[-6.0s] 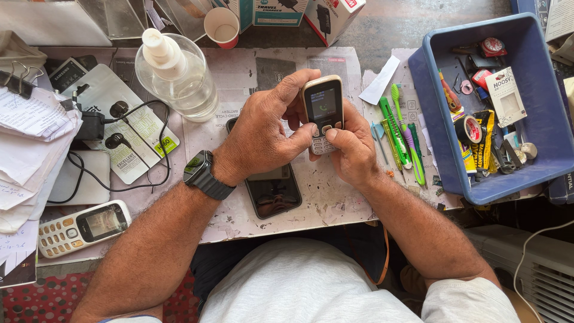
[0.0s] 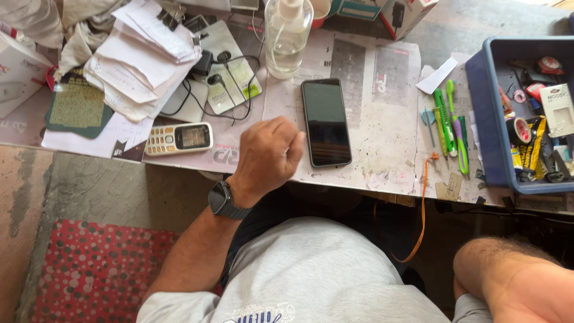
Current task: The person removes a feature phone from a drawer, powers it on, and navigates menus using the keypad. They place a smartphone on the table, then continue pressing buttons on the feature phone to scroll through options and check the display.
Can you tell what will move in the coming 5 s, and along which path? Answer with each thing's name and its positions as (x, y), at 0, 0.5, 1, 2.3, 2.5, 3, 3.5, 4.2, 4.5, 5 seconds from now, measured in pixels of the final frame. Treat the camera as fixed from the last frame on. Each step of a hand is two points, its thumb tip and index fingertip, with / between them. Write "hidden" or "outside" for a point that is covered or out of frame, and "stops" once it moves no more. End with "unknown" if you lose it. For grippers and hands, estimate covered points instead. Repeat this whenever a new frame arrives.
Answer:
left hand: (304, 134)/(292, 146) (288, 137)/(272, 153) (300, 135)/(290, 135) (356, 98)/(373, 45) (357, 103)/(373, 48) (357, 104)/(372, 49) (357, 104)/(373, 50) stops

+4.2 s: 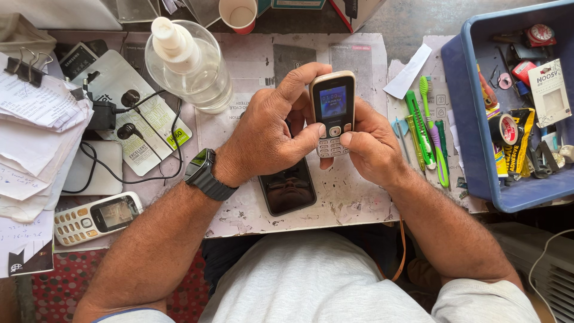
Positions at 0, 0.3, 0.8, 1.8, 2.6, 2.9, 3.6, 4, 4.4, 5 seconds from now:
cream feature phone with black screen bezel: (334, 115) (333, 114) (334, 113) (328, 98) (329, 98) (329, 98) (330, 97) (328, 100) (328, 99) (325, 102)
left hand: (316, 130)/(328, 66) (317, 131)/(327, 65) (316, 129)/(328, 65) (316, 113)/(317, 56) (315, 117)/(318, 51) (315, 116)/(319, 50) (313, 115)/(314, 56) (313, 116)/(314, 53) (312, 115)/(315, 47) (311, 122)/(309, 45)
right hand: (345, 136)/(324, 103) (348, 136)/(324, 103) (348, 134)/(324, 99) (340, 139)/(321, 94) (340, 139)/(320, 96) (340, 139)/(321, 96) (346, 146)/(322, 95) (346, 147)/(318, 96) (345, 134)/(317, 97) (341, 147)/(314, 90)

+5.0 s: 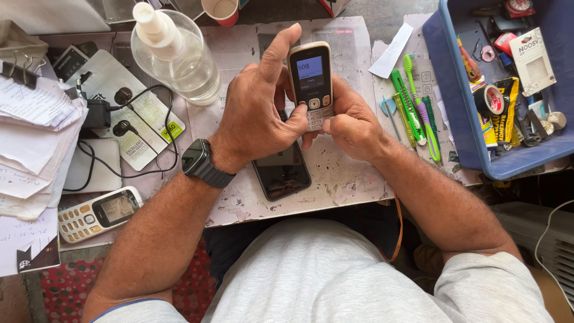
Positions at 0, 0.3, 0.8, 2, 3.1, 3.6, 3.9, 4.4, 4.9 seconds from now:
left hand: (300, 107)/(290, 30) (300, 113)/(300, 34) (300, 115)/(300, 36) (301, 114)/(302, 38) (303, 114)/(303, 38) (301, 112)/(302, 37) (302, 110)/(300, 39) (307, 111)/(300, 45) (304, 112)/(301, 43)
right hand: (332, 130)/(302, 76) (327, 125)/(302, 79) (321, 112)/(302, 79) (321, 112)/(304, 82) (322, 112)/(306, 82) (324, 114)/(306, 83) (333, 116)/(307, 80) (326, 106)/(307, 83) (324, 107)/(306, 86)

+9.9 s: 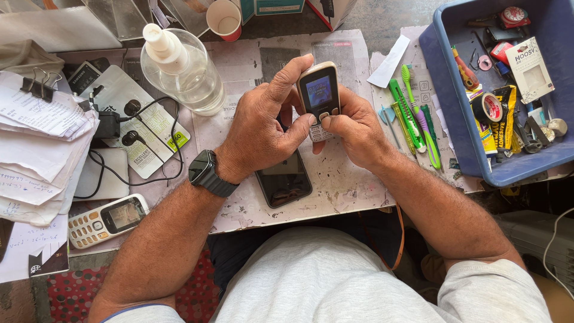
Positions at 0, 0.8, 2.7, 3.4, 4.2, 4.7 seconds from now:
left hand: (309, 121)/(307, 54) (313, 117)/(315, 97) (310, 118)/(313, 90) (312, 118)/(312, 75) stops

